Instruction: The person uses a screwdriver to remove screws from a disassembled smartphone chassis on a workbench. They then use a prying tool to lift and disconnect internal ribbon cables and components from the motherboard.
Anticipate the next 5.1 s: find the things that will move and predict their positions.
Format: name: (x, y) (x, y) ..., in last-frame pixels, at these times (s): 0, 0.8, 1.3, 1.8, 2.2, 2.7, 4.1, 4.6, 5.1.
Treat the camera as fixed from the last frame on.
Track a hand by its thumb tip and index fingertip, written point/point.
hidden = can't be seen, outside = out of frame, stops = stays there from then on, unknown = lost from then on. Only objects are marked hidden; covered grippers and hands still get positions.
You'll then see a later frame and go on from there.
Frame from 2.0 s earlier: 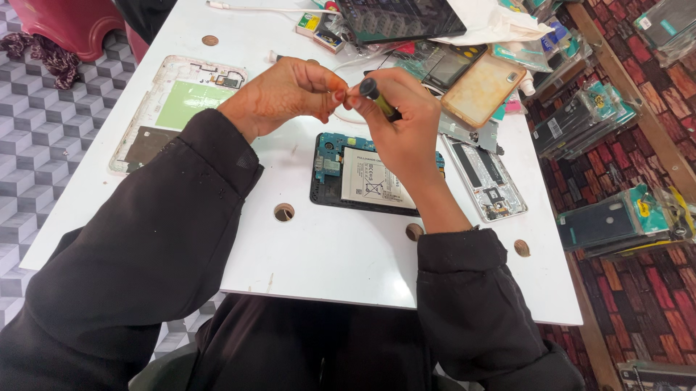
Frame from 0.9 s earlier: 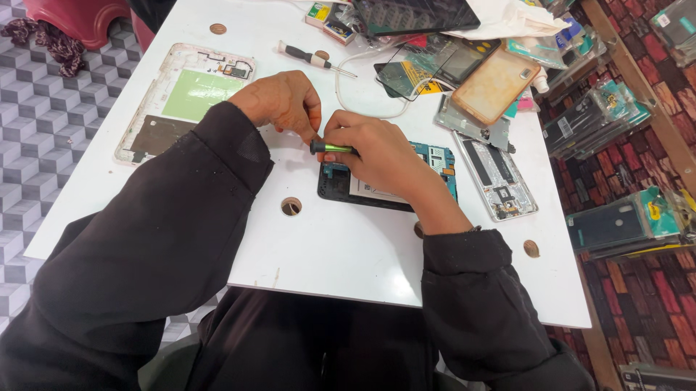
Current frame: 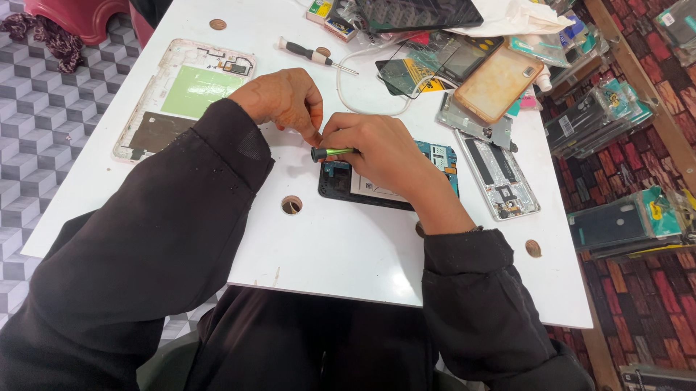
green and black screwdriver: (338, 152) (406, 82) (350, 101) (362, 105) (358, 111) (364, 107) (352, 108) (351, 111) (343, 112)
left hand: (314, 147)/(308, 131) (326, 151)/(311, 133) (321, 157)/(308, 136) stops
right hand: (330, 158)/(321, 153) (413, 72)/(381, 66) (348, 118)/(362, 63) (354, 111)/(395, 64) (355, 117)/(386, 82) (355, 121)/(393, 85) (335, 147)/(376, 56) (331, 150)/(372, 59) (332, 149)/(358, 62)

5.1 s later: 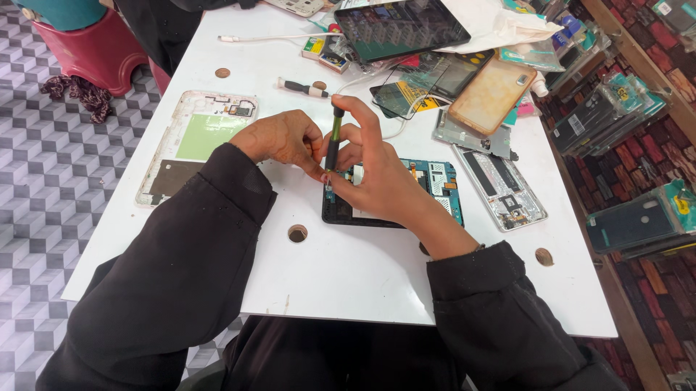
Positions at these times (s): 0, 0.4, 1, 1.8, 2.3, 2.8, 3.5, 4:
right hand: (328, 177)/(341, 97) (321, 172)/(328, 117) (327, 167)/(338, 117) (324, 169)/(335, 114) (326, 161)/(338, 115) (333, 158)/(338, 111) (326, 163)/(344, 114) (318, 166)/(345, 114)

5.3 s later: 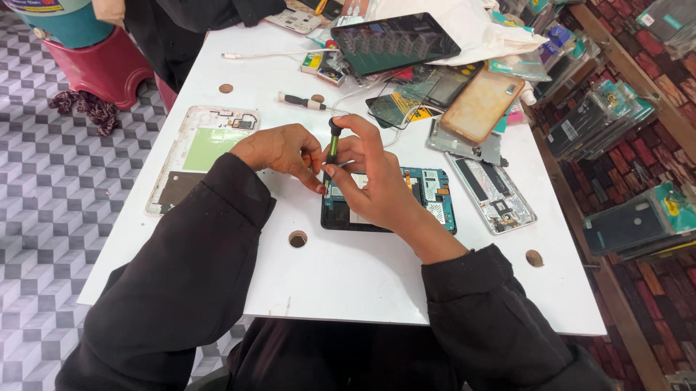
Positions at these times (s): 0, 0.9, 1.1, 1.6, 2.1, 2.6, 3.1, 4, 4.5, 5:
green and black screwdriver: (332, 154) (331, 157) (329, 157) (329, 156) (329, 155) (326, 159) (328, 157) (364, 133) (365, 159) (367, 132)
opened phone chassis with blue circuit board and white battery: (387, 200) (387, 200) (387, 200) (387, 200) (387, 200) (387, 200) (387, 200) (387, 200) (385, 197) (365, 211)
left hand: (319, 195)/(311, 177) (319, 197)/(309, 178) (317, 198)/(308, 177) (319, 199)/(308, 179) (318, 199)/(310, 179) (318, 198)/(310, 179) (317, 198)/(309, 179) (318, 199)/(309, 178) (316, 167)/(305, 150) (302, 124)/(298, 119)
right hand: (332, 169)/(339, 119) (324, 175)/(335, 121) (331, 172)/(335, 121) (330, 171)/(333, 121) (330, 171)/(333, 119) (321, 178)/(329, 122) (320, 179)/(334, 120) (357, 145)/(349, 102) (356, 230)/(342, 149) (344, 160)/(355, 109)

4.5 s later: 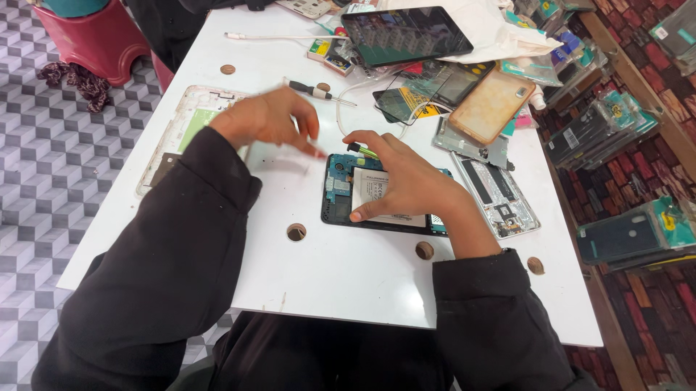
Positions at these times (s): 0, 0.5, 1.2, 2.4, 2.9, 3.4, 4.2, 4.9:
green and black screwdriver: (370, 154) (374, 126) (383, 132) (382, 130) (378, 132) (389, 131) (466, 154) (444, 170)
opened phone chassis with blue circuit board and white battery: (388, 194) (367, 206) stops
left hand: (318, 159)/(308, 140) (306, 114)/(302, 107) (304, 129)/(304, 128) (359, 126)/(356, 107) (353, 126)/(357, 112) (366, 139)/(364, 126) (397, 247)/(417, 199) (390, 246)/(409, 200)
right hand: (356, 226)/(347, 142) (349, 154)/(363, 102) (376, 131)/(379, 127) (363, 131)/(372, 123) (370, 133)/(370, 125) (376, 137)/(374, 134) (448, 166)/(447, 166) (429, 180)/(427, 177)

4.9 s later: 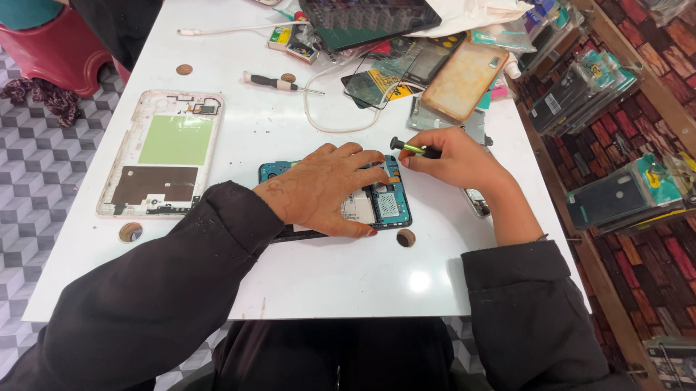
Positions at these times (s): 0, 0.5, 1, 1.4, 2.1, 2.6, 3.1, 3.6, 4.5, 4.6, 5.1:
green and black screwdriver: (419, 150) (411, 153) (409, 152) (411, 152) (410, 152) (407, 151) (422, 123) (425, 129) (437, 116) (436, 117) (429, 127)
right hand: (404, 162)/(402, 159) (401, 165)/(396, 159) (401, 165)/(397, 154) (402, 164)/(398, 156) (399, 165)/(400, 157) (401, 159)/(399, 152) (413, 134)/(412, 129) (408, 139)/(409, 127) (413, 130)/(413, 128) (414, 133)/(413, 131) (404, 145)/(421, 118)

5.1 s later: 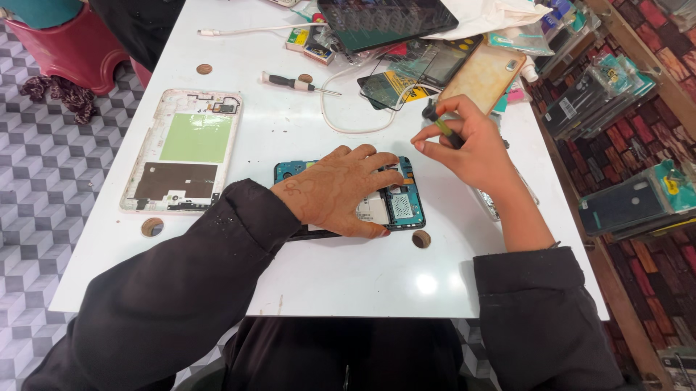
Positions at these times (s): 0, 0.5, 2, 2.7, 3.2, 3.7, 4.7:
green and black screwdriver: (445, 128) (441, 143) (422, 153) (428, 143) (428, 142) (428, 141) (433, 131)
right hand: (419, 146)/(437, 119) (423, 158)/(432, 135) (410, 167)/(413, 146) (412, 161)/(417, 143) (413, 161)/(414, 147) (412, 161)/(415, 147) (418, 145)/(418, 136)

